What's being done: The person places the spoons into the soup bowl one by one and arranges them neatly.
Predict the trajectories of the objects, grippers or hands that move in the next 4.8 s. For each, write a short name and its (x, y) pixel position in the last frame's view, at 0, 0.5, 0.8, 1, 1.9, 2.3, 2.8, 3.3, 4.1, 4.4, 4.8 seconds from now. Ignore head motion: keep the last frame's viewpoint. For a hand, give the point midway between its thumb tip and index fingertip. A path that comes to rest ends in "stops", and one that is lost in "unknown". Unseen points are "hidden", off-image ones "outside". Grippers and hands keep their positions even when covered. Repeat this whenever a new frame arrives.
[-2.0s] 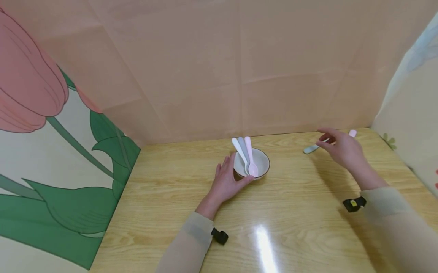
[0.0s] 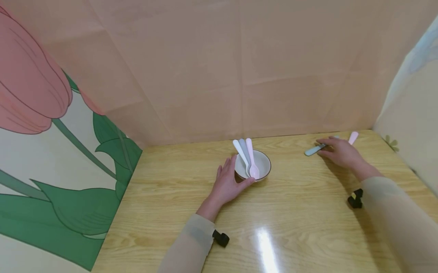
light blue plastic spoon: (321, 147) (321, 149) (320, 150) (319, 151) (310, 153) (308, 153) (302, 152) (290, 153) (273, 150) (269, 149) (261, 151)
right hand: (326, 146) (326, 148) (324, 149) (323, 150) (316, 152) (311, 147) (304, 146) (295, 142) (283, 135) (279, 134) (271, 135)

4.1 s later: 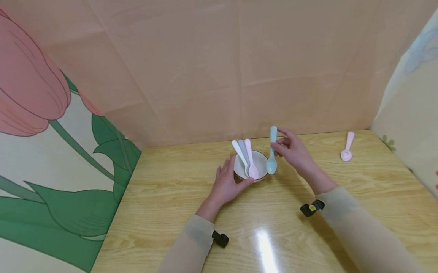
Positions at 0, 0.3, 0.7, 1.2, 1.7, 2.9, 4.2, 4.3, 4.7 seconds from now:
light blue plastic spoon: (272, 150) (267, 149) (260, 151) (256, 154) (256, 156) (253, 158) stops
right hand: (282, 135) (277, 134) (270, 135) (265, 139) (264, 140) (265, 142) (275, 138) (278, 138) (290, 135)

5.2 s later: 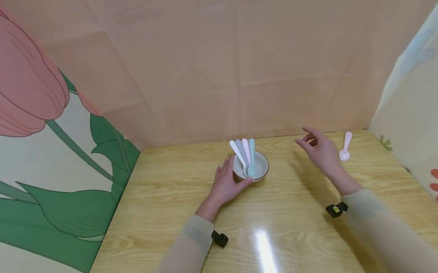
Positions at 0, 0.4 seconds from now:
right hand: (308, 134) (323, 132)

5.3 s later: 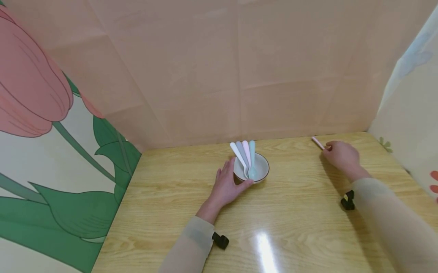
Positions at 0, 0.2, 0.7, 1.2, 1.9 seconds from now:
pink plastic spoon: (323, 148) (324, 148) (321, 151) (312, 149) (297, 149)
right hand: (336, 148) (334, 149) (330, 146) (321, 140) (308, 136)

